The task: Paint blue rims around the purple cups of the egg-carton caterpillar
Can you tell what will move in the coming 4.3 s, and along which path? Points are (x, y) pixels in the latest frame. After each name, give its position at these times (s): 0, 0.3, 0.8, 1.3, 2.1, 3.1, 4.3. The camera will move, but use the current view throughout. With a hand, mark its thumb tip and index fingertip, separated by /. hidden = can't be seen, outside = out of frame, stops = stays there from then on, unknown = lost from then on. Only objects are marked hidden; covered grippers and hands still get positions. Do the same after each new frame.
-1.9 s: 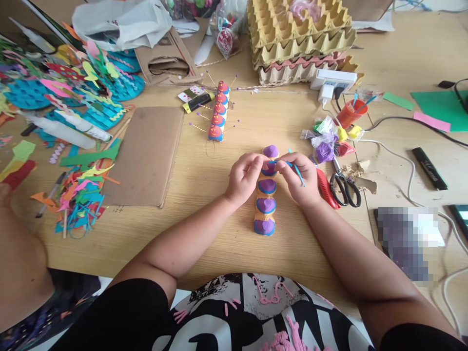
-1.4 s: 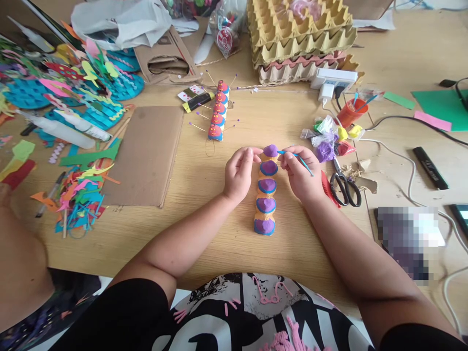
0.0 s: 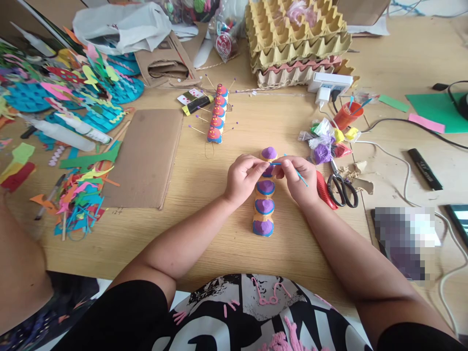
thin blue craft tool: (301, 176) (294, 176) (298, 177) (292, 177) (292, 175) (291, 169) (305, 164)
left hand: (270, 162)/(267, 168) (266, 159)/(264, 167) (271, 164)/(272, 161) (267, 161)/(266, 171) (271, 164)/(270, 168) (261, 155)/(259, 162) (264, 155)/(263, 153)
right hand: (279, 160)/(273, 165) (270, 167)/(269, 161) (276, 164)/(270, 171) (270, 169)/(268, 166) (267, 173)/(269, 160) (270, 174)/(271, 150) (280, 159)/(281, 152)

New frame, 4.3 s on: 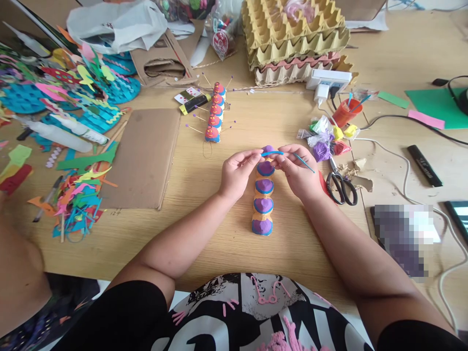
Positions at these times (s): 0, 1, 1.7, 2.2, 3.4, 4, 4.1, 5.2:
thin blue craft tool: (303, 162) (300, 164) (292, 166) (291, 166) (288, 165) (288, 163) (288, 163) (288, 159)
right hand: (278, 157)/(279, 151) (276, 159)/(279, 155) (271, 156)/(274, 160) (275, 161)/(274, 160) (275, 162)/(274, 159) (277, 161)/(275, 156) stops

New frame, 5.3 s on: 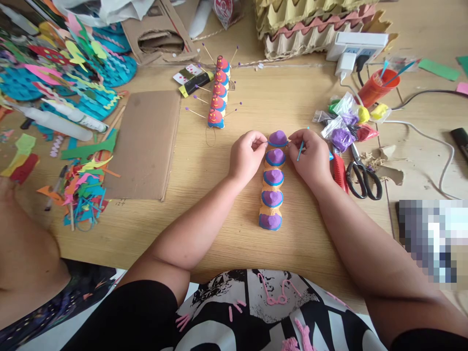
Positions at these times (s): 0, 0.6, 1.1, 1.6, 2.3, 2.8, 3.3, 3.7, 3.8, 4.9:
purple egg-carton caterpillar: (273, 177) (273, 177) (273, 179) (280, 183) (272, 188) stops
thin blue craft tool: (301, 147) (301, 148) (298, 152) (311, 149) (318, 146) (314, 140) (314, 153) (314, 149) (314, 149) (333, 132)
left hand: (263, 144)/(265, 144) (261, 144)/(268, 139) (260, 147)/(266, 142) (271, 143)/(265, 133) (273, 144)/(280, 143) (271, 142)/(277, 142) (267, 140)/(274, 140) (268, 142)/(279, 142) (269, 143)/(278, 142) (269, 142)/(275, 141)
right hand: (287, 142)/(288, 142) (289, 144)/(288, 144) (287, 152)/(293, 149) (285, 145)/(304, 145) (298, 138)/(305, 143) (313, 136)/(303, 137) (294, 139)/(287, 144) (295, 140)/(292, 146) (294, 140)/(293, 147) (313, 126)/(318, 128)

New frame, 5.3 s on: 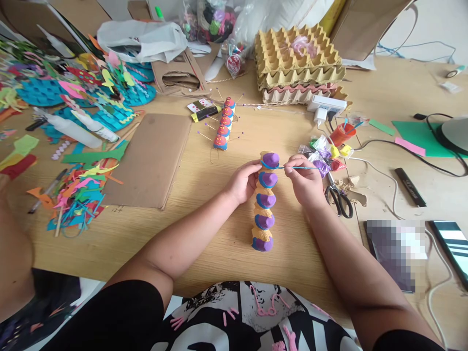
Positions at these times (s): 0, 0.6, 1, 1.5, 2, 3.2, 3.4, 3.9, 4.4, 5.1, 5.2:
thin blue craft tool: (299, 168) (294, 171) (295, 171) (299, 170) (344, 150) (292, 161) stops
right hand: (284, 168)/(286, 168) (279, 170)/(278, 170) (274, 171)/(278, 171) (278, 169)/(281, 171) (316, 142)/(318, 150) (272, 169)/(273, 167) (272, 169)/(272, 169) (273, 169)/(272, 169) (272, 168)/(273, 170) stops

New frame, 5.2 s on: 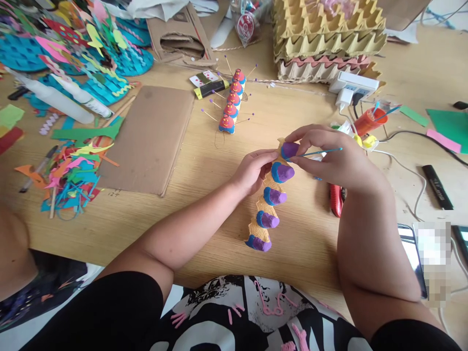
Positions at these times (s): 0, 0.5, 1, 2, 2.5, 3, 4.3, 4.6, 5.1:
thin blue craft tool: (319, 152) (313, 153) (315, 152) (316, 150) (317, 148) (317, 148) (324, 142) (323, 142) (317, 149)
right hand: (289, 161)/(294, 162) (288, 161)/(292, 162) (287, 160)/(293, 161) (289, 156)/(291, 159) (289, 158)/(295, 158) (288, 156)/(293, 158) (289, 149)/(299, 150) (289, 150)/(297, 148) (286, 157)/(293, 158)

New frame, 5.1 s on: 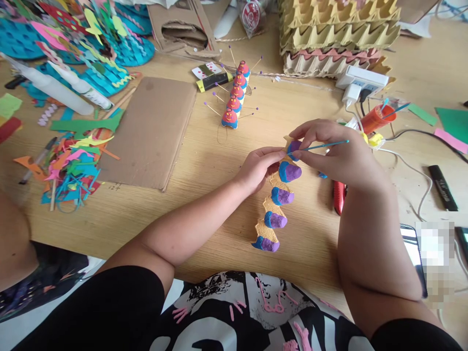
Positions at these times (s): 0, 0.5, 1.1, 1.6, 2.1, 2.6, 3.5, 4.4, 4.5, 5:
thin blue craft tool: (325, 145) (324, 143) (329, 141) (325, 139) (328, 137) (327, 136) (327, 135) (329, 132) (334, 132) (329, 133)
right hand: (292, 154)/(299, 155) (292, 150)/(299, 153) (292, 151)/(304, 150) (288, 147)/(304, 148) (290, 147)/(306, 144) (290, 143)/(306, 143) (291, 140)/(310, 139) (294, 137)/(314, 138) (297, 135)/(316, 138) (293, 137)/(313, 140)

